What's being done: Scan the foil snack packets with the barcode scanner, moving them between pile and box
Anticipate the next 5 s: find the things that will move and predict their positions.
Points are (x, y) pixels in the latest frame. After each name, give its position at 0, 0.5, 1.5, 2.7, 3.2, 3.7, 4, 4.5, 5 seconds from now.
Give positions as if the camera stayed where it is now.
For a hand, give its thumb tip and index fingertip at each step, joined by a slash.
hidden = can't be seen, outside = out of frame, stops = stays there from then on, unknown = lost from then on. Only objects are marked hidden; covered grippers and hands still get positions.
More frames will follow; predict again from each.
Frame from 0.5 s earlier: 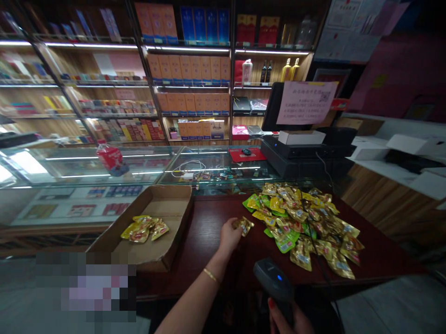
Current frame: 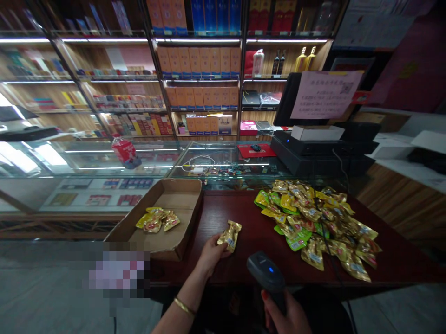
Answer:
black handheld barcode scanner: (267, 274) (266, 274) (264, 274) (264, 265) (270, 270) (276, 275) (275, 270) (270, 273) (259, 277)
gold foil snack packet: (230, 236) (222, 230) (222, 229) (181, 208) (171, 213) stops
yellow foil snack packet: hidden hidden hidden hidden hidden (233, 232) (234, 242) (236, 238) (221, 230)
left hand: (231, 243)/(227, 236) (224, 239)/(224, 232) (222, 238)/(223, 231) (187, 218)/(185, 211) (270, 220)/(275, 218) (233, 233)/(230, 229) (228, 243)/(230, 242) (240, 244)/(233, 235) (219, 224)/(219, 218)

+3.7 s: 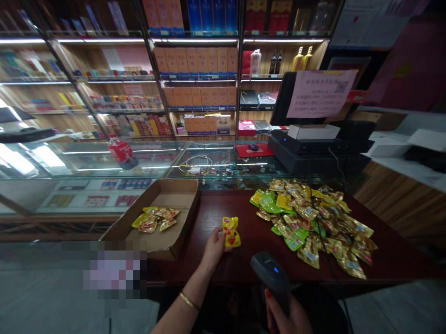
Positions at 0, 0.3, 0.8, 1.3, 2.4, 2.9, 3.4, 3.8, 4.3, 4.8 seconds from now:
black handheld barcode scanner: (271, 274) (270, 269) (265, 272) (254, 276) hidden hidden hidden (262, 262) (262, 259) (268, 263)
yellow foil snack packet: (231, 232) (231, 242) (233, 238) (218, 230) hidden (161, 216) stops
gold foil snack packet: (264, 215) (264, 215) (264, 215) (264, 215) (264, 215) (263, 216) (227, 229) (231, 232) (232, 234) (205, 216)
left hand: (230, 233)/(227, 229) (225, 242)/(226, 241) (236, 243)/(230, 235) (215, 224)/(215, 218) (174, 206)/(170, 196) (263, 213)/(259, 204) (231, 233)/(231, 229) (236, 237)/(235, 232) (238, 240)/(235, 230) (205, 220)/(204, 212)
right hand: (268, 289)/(268, 307) (266, 284)/(266, 303) (262, 288)/(264, 307) (251, 294)/(250, 308) unknown

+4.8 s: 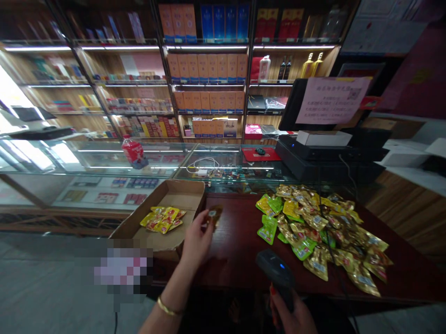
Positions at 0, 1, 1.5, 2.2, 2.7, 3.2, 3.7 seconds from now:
black handheld barcode scanner: (275, 271) (268, 237) (259, 256) stops
green foil snack packet: (268, 229) (235, 218) (222, 219) (224, 221) (226, 221) (230, 222) (230, 225)
left hand: (212, 222)/(212, 214) (243, 223)/(234, 215) (228, 219)/(226, 215) (225, 217)/(228, 215) (230, 222)/(227, 215) (233, 224)/(230, 218) (232, 228)/(227, 221)
right hand: (273, 286)/(272, 306) (266, 247)/(260, 244) (255, 271)/(257, 276) (256, 272)/(255, 273) (257, 273)/(260, 278) stops

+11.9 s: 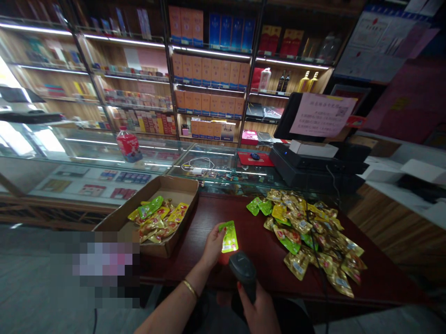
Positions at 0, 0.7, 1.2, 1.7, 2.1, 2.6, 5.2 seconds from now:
black handheld barcode scanner: (243, 270) (277, 291) (265, 287) (253, 282) (243, 279) (242, 278) (263, 275)
gold foil snack packet: (297, 263) (297, 263) (289, 260) (227, 241) (226, 243) (223, 250) hidden
gold foil snack packet: hidden hidden hidden (283, 243) (283, 243) (283, 243) (231, 233)
left hand: (228, 227)/(228, 225) (226, 211)/(227, 202) (282, 259)/(277, 253) (222, 230)/(222, 227) (222, 232)/(225, 230) (223, 235)/(227, 236) (236, 239)/(234, 229)
right hand: (241, 281)/(238, 280) (274, 306)/(269, 313) unknown

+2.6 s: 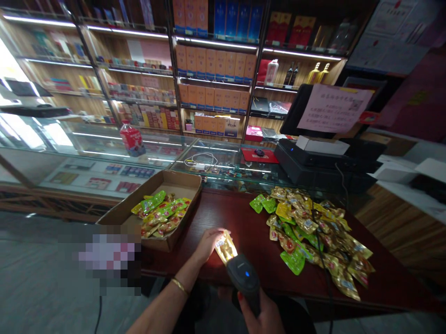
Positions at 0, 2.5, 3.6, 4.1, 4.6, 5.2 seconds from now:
black handheld barcode scanner: (244, 276) (265, 274) hidden hidden (271, 278) (268, 264)
gold foil snack packet: (286, 243) (234, 231) hidden hidden hidden hidden
green foil snack packet: (293, 260) (293, 260) (293, 260) (297, 254) (230, 235) (229, 231)
left hand: (226, 232)/(229, 233) (238, 236)/(237, 226) (186, 196)/(172, 180) (302, 264)/(292, 246) (233, 242)/(231, 235) (234, 239)/(232, 233)
right hand: (243, 291)/(238, 284) (259, 287)/(259, 306) unknown

